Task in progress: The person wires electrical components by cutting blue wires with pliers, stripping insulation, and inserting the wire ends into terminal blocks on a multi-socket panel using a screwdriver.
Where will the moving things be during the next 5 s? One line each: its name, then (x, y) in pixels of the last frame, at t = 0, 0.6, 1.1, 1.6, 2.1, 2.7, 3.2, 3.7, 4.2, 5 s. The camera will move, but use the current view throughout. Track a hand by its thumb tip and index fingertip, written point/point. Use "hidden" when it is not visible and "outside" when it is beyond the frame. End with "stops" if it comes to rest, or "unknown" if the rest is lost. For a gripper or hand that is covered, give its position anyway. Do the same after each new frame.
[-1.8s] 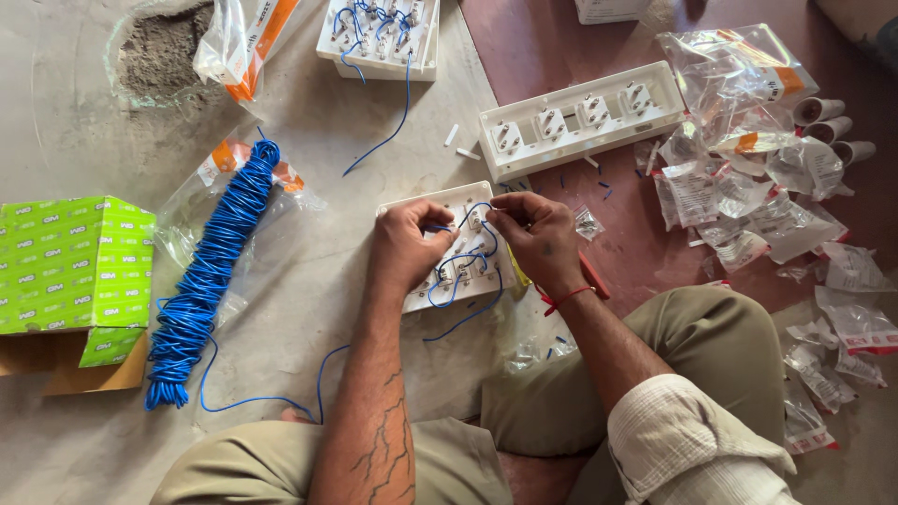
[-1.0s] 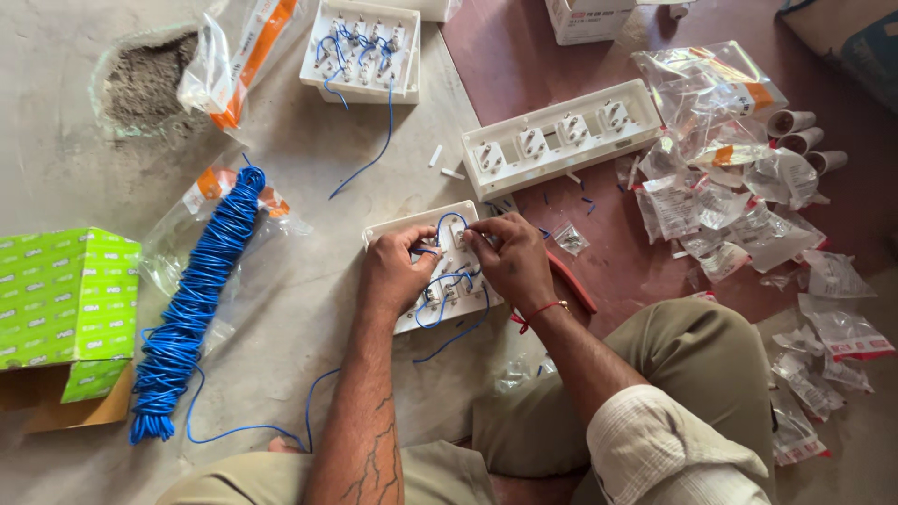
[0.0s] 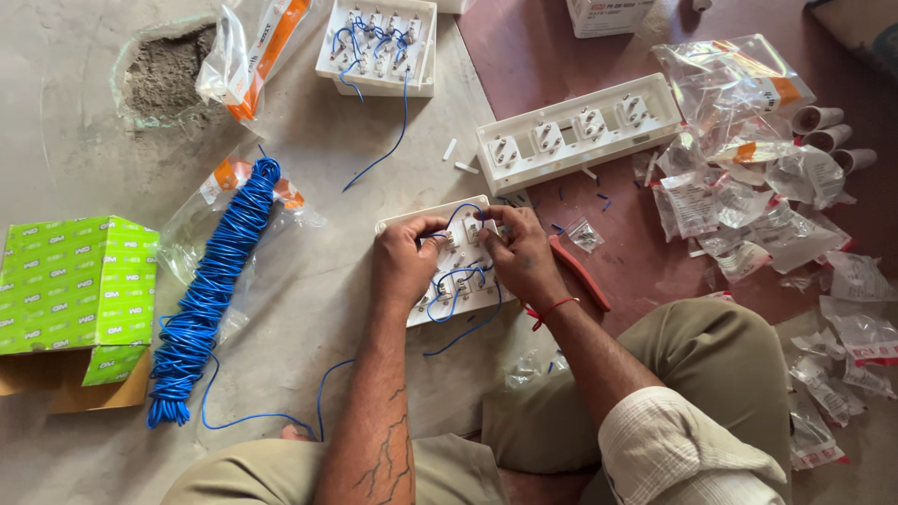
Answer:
red-handled pliers: (565, 255) (565, 255) (565, 255) (565, 255) (565, 255) (565, 255) (565, 255) (565, 255) (565, 255) (516, 259)
long blue wire lead: (320, 394) (317, 394) (318, 394) (317, 393) (317, 395) (300, 426) (280, 428) (299, 359) (281, 355) (311, 363)
left hand: (441, 235)/(443, 222) (441, 241)/(442, 231) (439, 238)/(441, 229) (439, 235)/(440, 227) (436, 225)/(428, 216) (398, 209)/(410, 200) (436, 290)/(437, 272) (437, 269)/(433, 254) (402, 262)/(408, 249) (445, 224)/(445, 238)
right hand: (481, 234)/(481, 219) (480, 229)/(483, 220) (483, 239)/(478, 218) (482, 238)/(478, 218) (478, 230)/(477, 216) (476, 230)/(481, 211) (463, 312)/(454, 274) (479, 245)/(471, 234) (494, 228)/(492, 216) (514, 250)/(531, 289)

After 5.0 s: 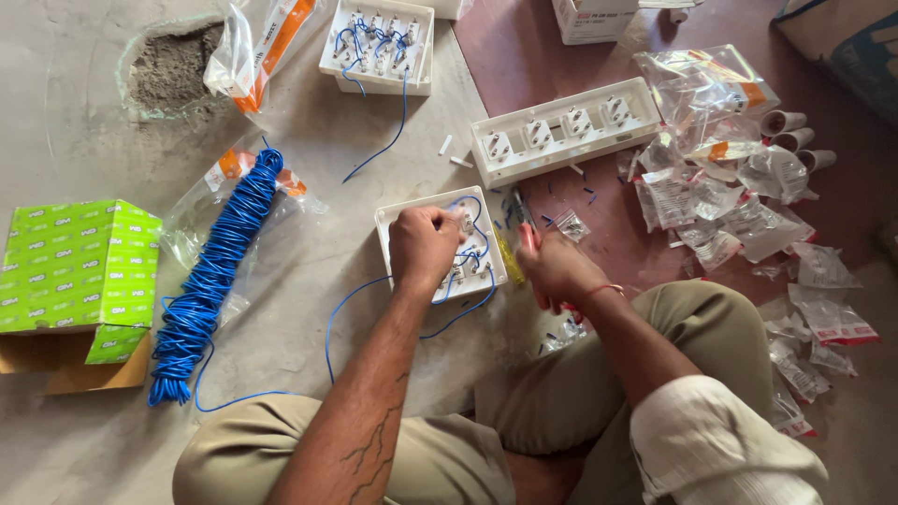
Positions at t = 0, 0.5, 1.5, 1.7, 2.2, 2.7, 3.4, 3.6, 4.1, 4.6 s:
red-handled pliers: (532, 237) (545, 215) (522, 223) (521, 222) (511, 223) (505, 224) (515, 225) (528, 218) (532, 226) (504, 233)
long blue wire lead: (328, 344) (314, 377) (364, 318) (364, 312) (351, 322) (357, 322) (364, 334) (367, 339) (376, 344) (300, 336)
left hand: (458, 213)/(458, 227) (486, 206)/(488, 189) (482, 202)/(470, 208) (480, 202)/(470, 203) (473, 210)/(477, 218) (468, 202)/(471, 208) (506, 226)/(479, 224) (476, 203)/(463, 221) (451, 198)/(464, 187) (441, 226)/(444, 221)
right hand: (522, 241)/(537, 279) (544, 234)/(528, 220) (537, 259)/(520, 224) (528, 251)/(516, 223) (518, 256)/(509, 229) (511, 252)/(519, 256) (517, 251)/(528, 262) (525, 221)/(512, 241) (533, 248)/(534, 239) (509, 257)/(498, 242)

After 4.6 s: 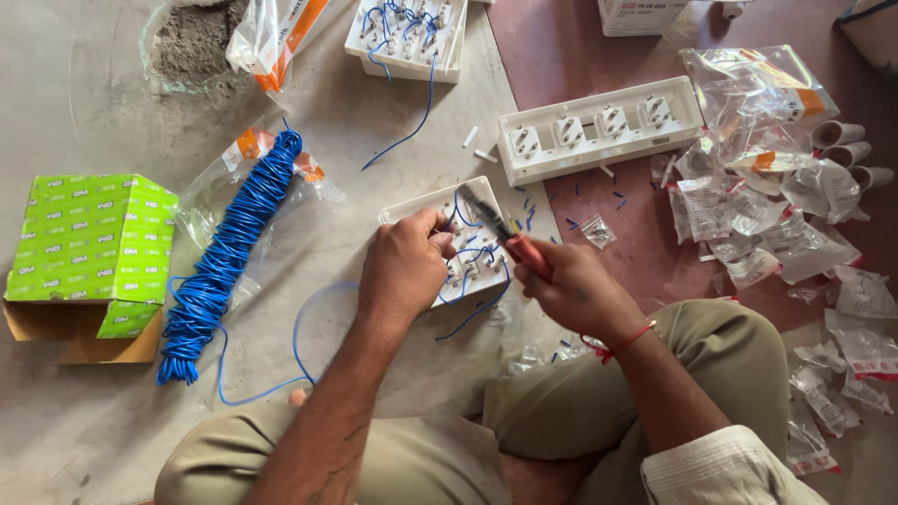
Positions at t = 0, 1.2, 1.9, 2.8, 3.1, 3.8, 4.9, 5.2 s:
square white switch panel: (446, 241) (446, 244) (450, 248) (458, 264) stops
red-handled pliers: (514, 243) (513, 234) (548, 233) hidden hidden (574, 264) stops
long blue wire lead: (296, 339) (332, 343) (342, 349) (345, 342) (341, 339) (332, 340) (334, 336) (335, 346)
short blue jumper wire: (459, 205) hidden (485, 229) (501, 255) (503, 259) stops
left hand: (447, 232)/(451, 227) (504, 237)/(456, 236) (456, 207)/(458, 220) (488, 232)/(498, 238) (489, 240)/(498, 241) (483, 246)/(492, 237) (485, 243)/(486, 246) (485, 235)/(488, 241)
right hand: (517, 268)/(508, 251) (512, 258)/(512, 261) (548, 262)/(578, 240) (501, 234)/(494, 220) (504, 240)/(494, 228) (500, 243)/(498, 227) (502, 247)/(497, 242) (504, 240)/(497, 240)

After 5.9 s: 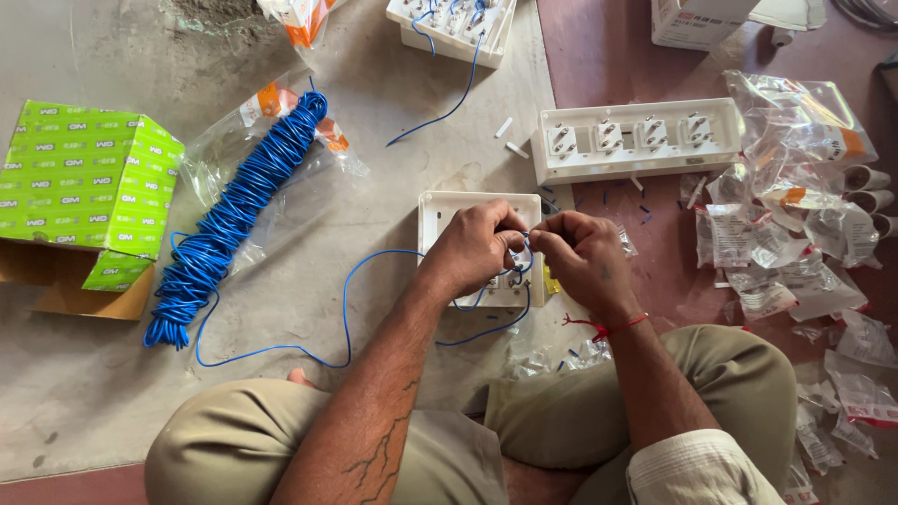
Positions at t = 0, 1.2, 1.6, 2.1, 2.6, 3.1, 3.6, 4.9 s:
short blue jumper wire: (529, 252) (515, 257) (524, 243) (510, 252) (510, 251) (523, 245) (518, 246) (524, 251)
left hand: (521, 239)/(519, 237) (515, 234)/(508, 232) (503, 226)/(501, 226) (509, 233)/(508, 231) stops
right hand: (536, 235)/(534, 240) (526, 235)/(529, 241) (547, 234)/(534, 215) (524, 227)/(516, 247) (527, 233)/(527, 236) (536, 240)/(536, 220) (536, 228)/(533, 252) (526, 237)/(533, 226)

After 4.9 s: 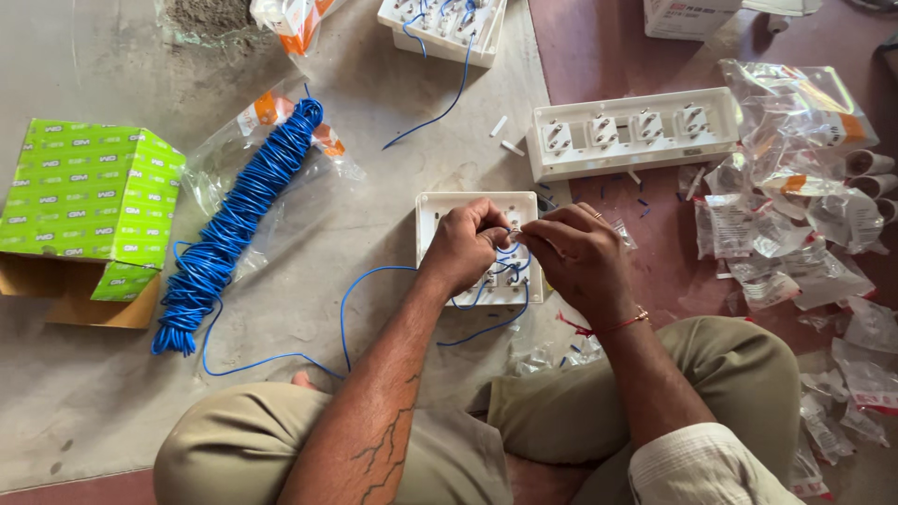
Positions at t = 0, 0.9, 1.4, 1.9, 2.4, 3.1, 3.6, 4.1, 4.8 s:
yellow screwdriver: hidden hidden hidden hidden (547, 247) (548, 248) (537, 216) (527, 226) (519, 223)
long blue wire lead: (344, 323) (332, 333) (329, 348) (335, 346) (337, 344) (336, 341) (340, 333) (348, 331) (349, 330)
short blue jumper wire: (519, 251) (501, 244) (494, 248) (500, 243) (500, 246) (498, 245) (499, 242) stops
left hand: (503, 233)/(503, 233) (490, 217)/(489, 212) (455, 233)/(460, 237) (462, 232)/(471, 225) (469, 228)/(474, 222) (462, 226)/(470, 221) (460, 220)/(468, 218) stops
right hand: (519, 237)/(526, 226) (514, 221)/(511, 217) (509, 232)/(510, 211) (572, 243)/(589, 243) (550, 257)/(555, 251) (547, 255)/(559, 256) (551, 223)/(546, 241) (510, 239)/(526, 222) (507, 228)/(528, 222)

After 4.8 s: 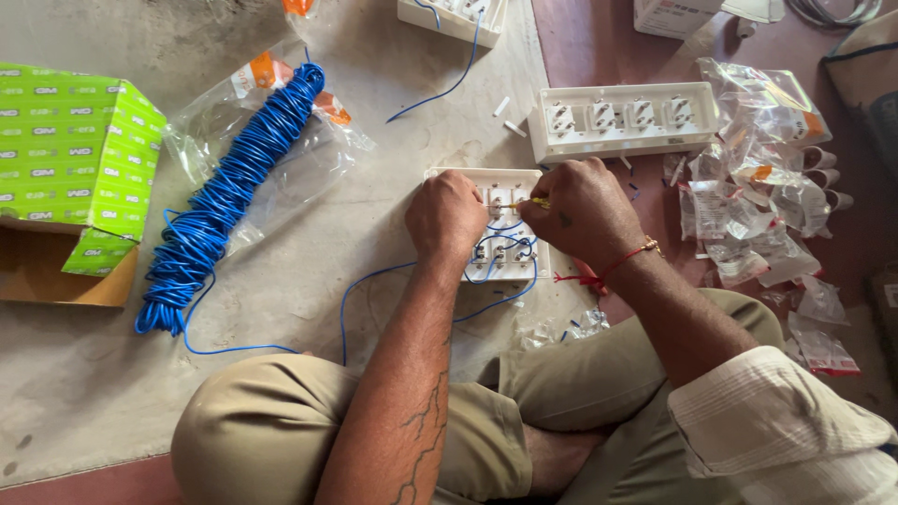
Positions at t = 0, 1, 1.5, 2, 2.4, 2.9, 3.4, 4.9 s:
yellow screwdriver: (533, 203) (517, 203) (517, 198) (507, 194) (517, 197) (516, 196) (529, 196) (503, 184)
right hand: (523, 208)/(540, 203) (520, 201)/(540, 195) (520, 200)/(542, 194) (512, 196)/(536, 190) (518, 201)/(541, 198) (523, 201)/(549, 201) (514, 207)/(534, 190) (500, 206)/(507, 202)

